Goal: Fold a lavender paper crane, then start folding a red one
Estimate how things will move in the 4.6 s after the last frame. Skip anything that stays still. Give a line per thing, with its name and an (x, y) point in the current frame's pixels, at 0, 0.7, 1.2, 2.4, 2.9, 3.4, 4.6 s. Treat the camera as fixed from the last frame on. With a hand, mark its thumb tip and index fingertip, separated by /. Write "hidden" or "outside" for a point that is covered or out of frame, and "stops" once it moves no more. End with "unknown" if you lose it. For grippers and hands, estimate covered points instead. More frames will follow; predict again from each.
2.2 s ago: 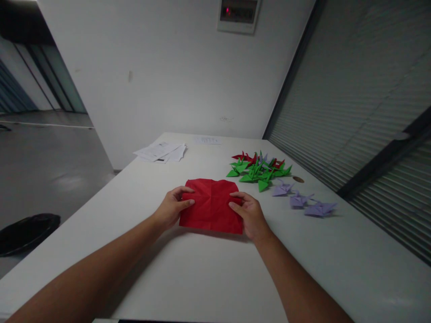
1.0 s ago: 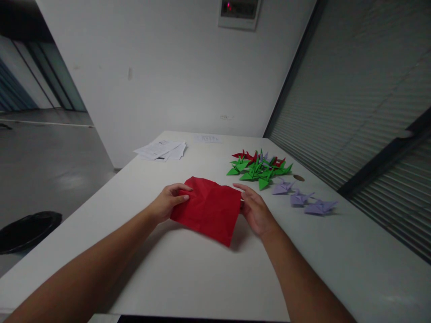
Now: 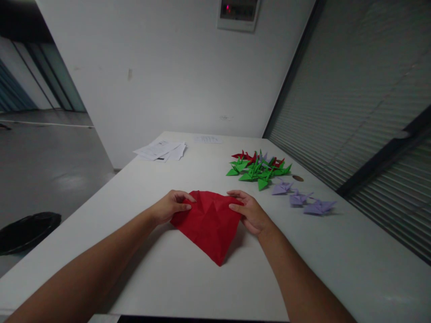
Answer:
red origami paper: (210, 221) (214, 224) (213, 210) (212, 203) stops
left hand: (193, 207)/(194, 202) (195, 205)/(195, 204) (190, 194)/(192, 194) (192, 193)/(191, 194) (193, 195)/(192, 193) (194, 195)/(191, 196) (193, 199)/(194, 196)
right hand: (229, 207)/(230, 195) (227, 207)/(227, 196) (234, 193)/(234, 191) (228, 198)/(229, 196) (227, 198)/(229, 195) (228, 197)/(231, 195) (225, 201)/(227, 195)

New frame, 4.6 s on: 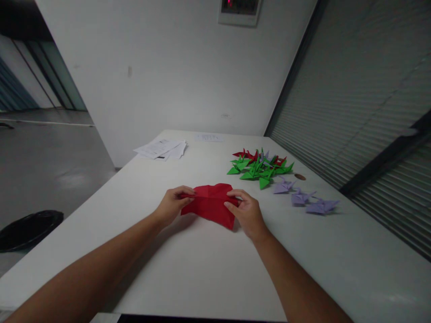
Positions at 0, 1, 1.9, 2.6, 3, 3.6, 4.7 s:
left hand: (193, 200)/(194, 197) (196, 207)/(194, 205) (196, 202)/(193, 199) (199, 204)/(197, 200) (201, 206)/(198, 203) (201, 204)/(205, 201) (207, 206)/(212, 204)
right hand: (226, 202)/(228, 195) (226, 205)/(227, 199) (225, 215)/(226, 197) (217, 209)/(216, 200) (218, 208)/(213, 199) (217, 209)/(214, 205) (220, 207)/(217, 204)

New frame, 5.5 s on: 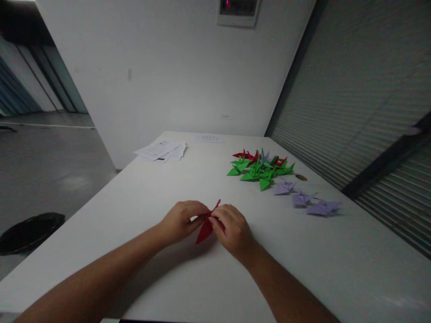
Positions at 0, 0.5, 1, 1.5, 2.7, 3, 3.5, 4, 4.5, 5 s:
red origami paper: (206, 226) (208, 237) (204, 227) (208, 230) (211, 217) (210, 210) (208, 214) (206, 205) (205, 203) (213, 220)
left hand: (207, 218)/(214, 217) (209, 224)/(211, 221) (204, 209)/(200, 210) (208, 220)/(203, 210) (206, 222)/(204, 210) (207, 216)/(204, 203) (205, 214)/(199, 200) (200, 206)/(192, 188) (201, 207)/(192, 191) (207, 215)/(205, 206)
right hand: (213, 217)/(210, 220) (212, 215)/(217, 216) (213, 214)/(214, 213) (211, 217)/(213, 212) (218, 206)/(225, 199) (214, 209)/(221, 201) (212, 213)/(217, 204) (217, 205)/(221, 198) (213, 212)/(222, 198) (212, 211)/(223, 197)

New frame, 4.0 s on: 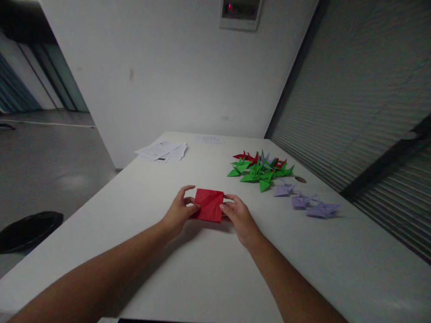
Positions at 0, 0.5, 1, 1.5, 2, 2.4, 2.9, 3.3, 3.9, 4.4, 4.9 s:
red origami paper: (208, 205) (207, 202) (215, 219) (212, 209) (212, 208) (210, 207) (208, 207) stops
left hand: (203, 206)/(194, 188) (204, 207)/(195, 191) (210, 214)/(207, 205) (208, 210)/(201, 197) (204, 208)/(201, 201) (203, 203)/(197, 204) (206, 208)/(198, 196) (206, 207)/(198, 196) (206, 207)/(197, 196) (205, 205)/(195, 193) (204, 205)/(195, 193)
right hand: (220, 204)/(223, 198) (215, 211)/(223, 198) (214, 210)/(225, 197) (217, 206)/(222, 199) (215, 211)/(217, 200) (215, 211)/(222, 197) (216, 208)/(220, 199) (221, 204)/(221, 198) (222, 214)/(214, 198) (221, 215)/(213, 212) (224, 215)/(213, 206)

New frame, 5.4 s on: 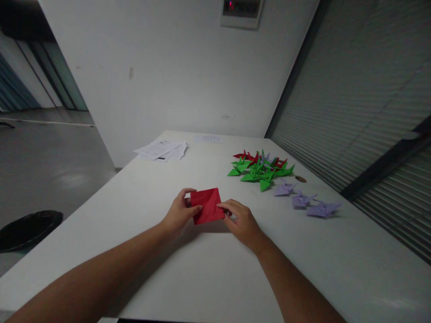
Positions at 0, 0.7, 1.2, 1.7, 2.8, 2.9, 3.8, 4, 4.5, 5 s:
red origami paper: (207, 205) (208, 205) (207, 204) (208, 206) (208, 207) (208, 209) (212, 219) (213, 213) (211, 209) (210, 206)
left hand: (205, 206)/(195, 193) (204, 204)/(196, 192) (202, 202)/(194, 191) (204, 205)/(196, 192) (202, 202)/(199, 191) (202, 202)/(199, 190) (208, 212)/(203, 194) (209, 214)/(203, 195) (205, 207)/(198, 193) (201, 202)/(194, 193)
right hand: (225, 213)/(215, 207) (222, 215)/(212, 214) (224, 214)/(211, 211) (219, 217)/(211, 213) (219, 220)/(212, 213) (223, 217)/(214, 211) (215, 219)/(212, 211) (216, 212)/(215, 206) (217, 210)/(217, 209) (221, 207)/(224, 211)

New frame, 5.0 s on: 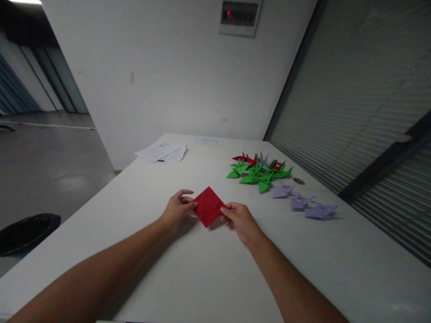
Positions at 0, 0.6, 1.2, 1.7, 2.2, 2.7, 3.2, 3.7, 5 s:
red origami paper: (208, 206) (206, 202) (204, 201) (201, 203) (204, 206) (201, 203) (200, 207) (199, 207) (203, 202)
left hand: (199, 203)/(193, 194) (200, 202)/(199, 199) (204, 203)/(203, 198) (202, 205)/(201, 201) (203, 208)/(202, 204) (201, 208)/(196, 190) (202, 206)/(195, 196) (202, 206)/(194, 196) (202, 204)/(204, 202)
right hand: (219, 208)/(222, 212) (218, 205)/(220, 208) (217, 207)/(218, 200) (218, 210)/(212, 205) (220, 212)/(211, 206) (211, 215)/(214, 194) (210, 219)/(206, 206) (208, 220)/(203, 206) (207, 224)/(200, 205)

